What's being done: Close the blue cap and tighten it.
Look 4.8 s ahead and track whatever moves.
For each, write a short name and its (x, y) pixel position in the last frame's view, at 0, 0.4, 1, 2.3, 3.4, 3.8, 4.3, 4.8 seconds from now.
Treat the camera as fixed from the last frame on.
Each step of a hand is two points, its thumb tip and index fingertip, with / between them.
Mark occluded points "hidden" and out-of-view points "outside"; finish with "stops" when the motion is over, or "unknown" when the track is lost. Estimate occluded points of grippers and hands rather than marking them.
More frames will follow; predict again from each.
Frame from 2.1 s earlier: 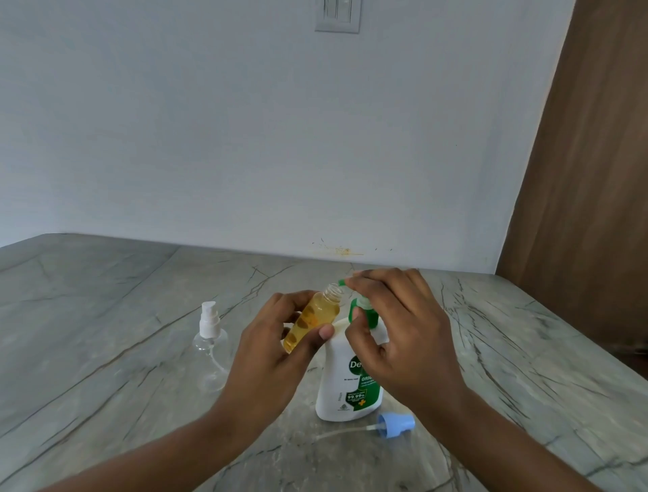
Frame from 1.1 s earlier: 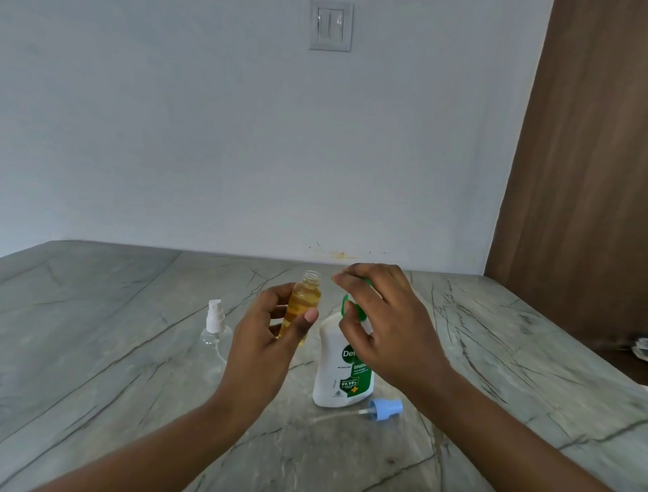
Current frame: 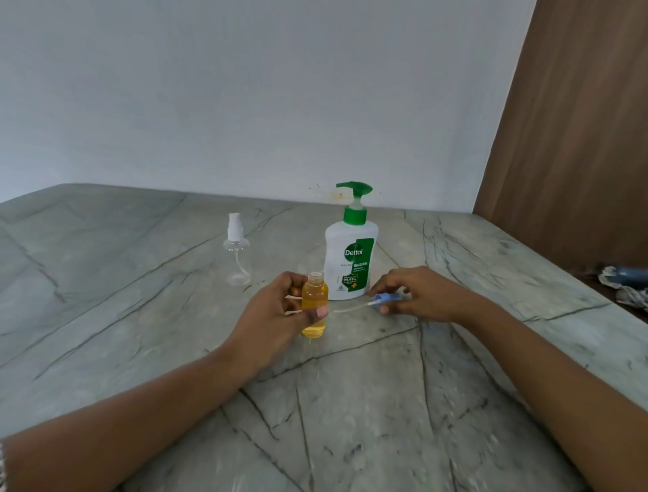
slim clear bottle of yellow liquid: (315, 305) (315, 305) (319, 308) (337, 319) stops
blue spray cap with tube: (386, 298) (400, 255) (386, 243) (344, 272) (341, 282) stops
left hand: (329, 309)/(319, 287) (329, 309)/(319, 288) (335, 315)/(326, 287) (349, 324)/(344, 296) (350, 329)/(346, 302) stops
right hand: (377, 308)/(369, 295) (391, 265)/(390, 246) (380, 251)/(368, 234) (344, 277)/(328, 249) (343, 289)/(330, 265) (344, 300)/(325, 268) (343, 297)/(325, 261) (341, 305)/(322, 264)

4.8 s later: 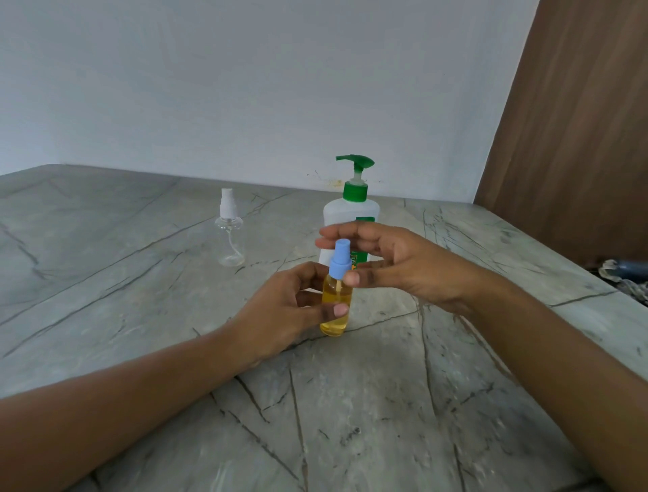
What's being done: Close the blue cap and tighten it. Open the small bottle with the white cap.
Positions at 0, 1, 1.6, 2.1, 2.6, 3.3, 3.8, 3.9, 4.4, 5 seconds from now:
slim clear bottle of yellow liquid: (336, 303) (336, 304) (332, 299) (328, 300) (270, 253) (284, 233) stops
blue spray cap with tube: (340, 259) (340, 260) (337, 251) (332, 257) (272, 217) (285, 200) stops
rounded clear small bottle: (230, 241) (230, 241) (230, 241) (230, 241) (230, 241) (230, 241) (224, 243) (224, 246) (290, 298) (333, 297)
white spray cap with tube: (228, 203) (228, 203) (228, 203) (228, 203) (228, 203) (228, 203) (223, 205) (223, 208) (291, 251) (337, 256)
left hand: (353, 308)/(345, 281) (350, 309)/(348, 281) (347, 302)/(338, 277) (284, 317)/(280, 287) (211, 278)/(202, 262) (210, 276)/(201, 259) (197, 273)/(195, 260) (197, 271)/(196, 259) (294, 287)/(282, 246) (357, 301)/(336, 268)
right hand: (340, 280)/(320, 238) (337, 276)/(320, 247) (322, 267)/(324, 241) (311, 291)/(316, 259) (252, 243)/(270, 220) (280, 225)/(307, 186) (211, 253)/(230, 230) (213, 256)/(231, 236) (276, 315)/(292, 279) (331, 285)/(340, 252)

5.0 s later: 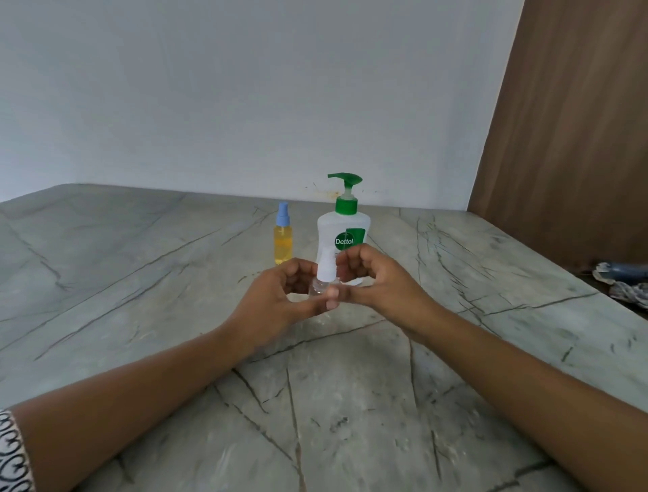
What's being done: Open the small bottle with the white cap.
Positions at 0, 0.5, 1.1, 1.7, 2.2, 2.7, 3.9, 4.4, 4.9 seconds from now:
right hand: (322, 292)/(331, 261) (309, 278)/(324, 265) (314, 277)/(328, 248) (326, 277)/(327, 258) (319, 281)/(324, 240) (309, 283)/(324, 259) (329, 279)/(313, 249) (321, 280)/(316, 248) (320, 276)/(321, 243)

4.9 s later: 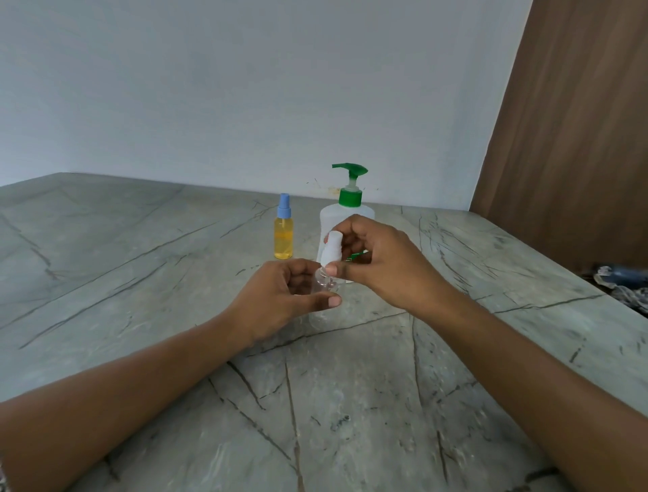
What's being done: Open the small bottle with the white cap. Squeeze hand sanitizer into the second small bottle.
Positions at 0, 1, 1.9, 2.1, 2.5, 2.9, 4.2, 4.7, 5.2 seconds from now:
rounded clear small bottle: (324, 298) (309, 281) (284, 269) (284, 270) (285, 253) (290, 193) (311, 184) (312, 183) (312, 193)
white spray cap with tube: (331, 250) (392, 200) (374, 280) (371, 283) stops
left hand: (344, 303)/(340, 277) (328, 288)/(320, 262) (301, 263)/(294, 248) (301, 264)/(293, 249) (301, 252)/(293, 237) (310, 196)/(297, 181) (333, 191)/(322, 158) (335, 191)/(323, 161) (330, 204)/(323, 173)
right hand: (322, 268)/(324, 234) (375, 208)/(382, 193) (358, 290)/(363, 269) (355, 291)/(359, 271) (381, 224)/(388, 216) (358, 168)/(357, 146) (340, 185)/(345, 164) (336, 189)/(345, 167) (338, 196)/(344, 176)

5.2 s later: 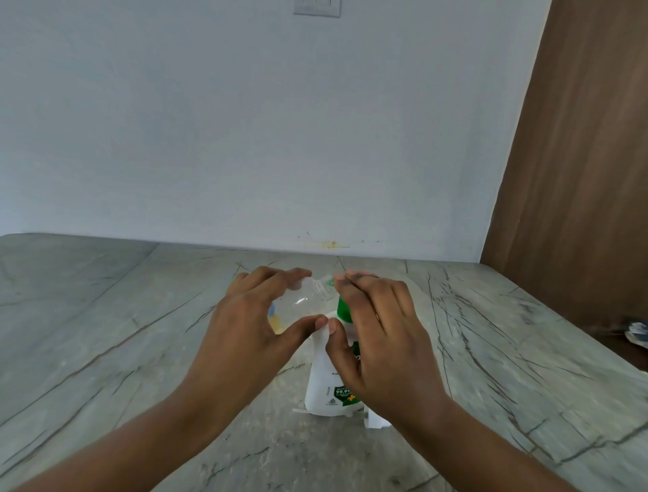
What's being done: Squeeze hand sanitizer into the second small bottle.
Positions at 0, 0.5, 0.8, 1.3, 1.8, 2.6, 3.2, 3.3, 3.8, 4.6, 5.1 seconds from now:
left hand: (325, 321)/(315, 273) (331, 308)/(314, 257) (330, 309)/(315, 259) (326, 321)/(314, 272) (331, 308)/(314, 258) (328, 314)/(313, 263) (330, 307)/(312, 256) (329, 305)/(314, 255) stops
right hand: (337, 310)/(343, 276) (344, 296)/(344, 265) (341, 297)/(344, 265) (337, 311)/(342, 276) (343, 295)/(343, 267) (338, 305)/(342, 272) (345, 299)/(345, 267) (346, 297)/(346, 266) (333, 298)/(343, 265) (338, 301)/(344, 268) (341, 298)/(343, 266)

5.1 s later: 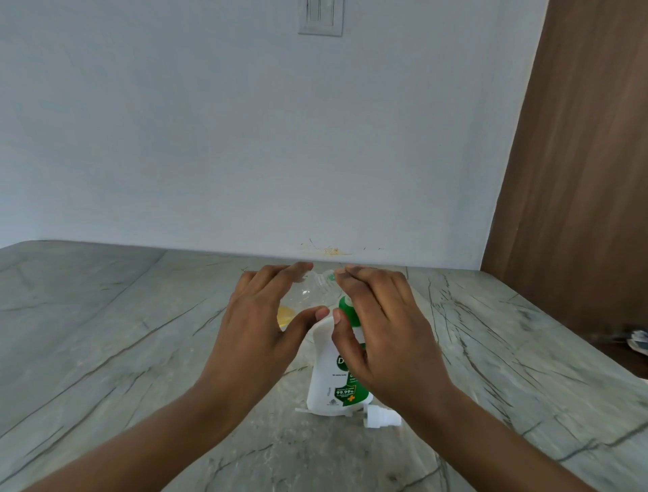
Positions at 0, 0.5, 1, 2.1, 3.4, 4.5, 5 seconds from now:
rounded clear small bottle: (304, 298) (304, 303) (304, 309) (305, 311) (304, 303) (305, 300) (306, 306)
left hand: (330, 305)/(313, 262) (328, 313)/(317, 270) (327, 315)/(319, 275) (328, 315)/(318, 277) (328, 311)/(315, 268) (327, 307)/(315, 267) (327, 312)/(317, 272)
right hand: (341, 302)/(343, 272) (334, 309)/(343, 276) (335, 312)/(342, 280) (333, 314)/(340, 282) (336, 310)/(343, 275) (335, 308)/(342, 273) (328, 313)/(341, 277)

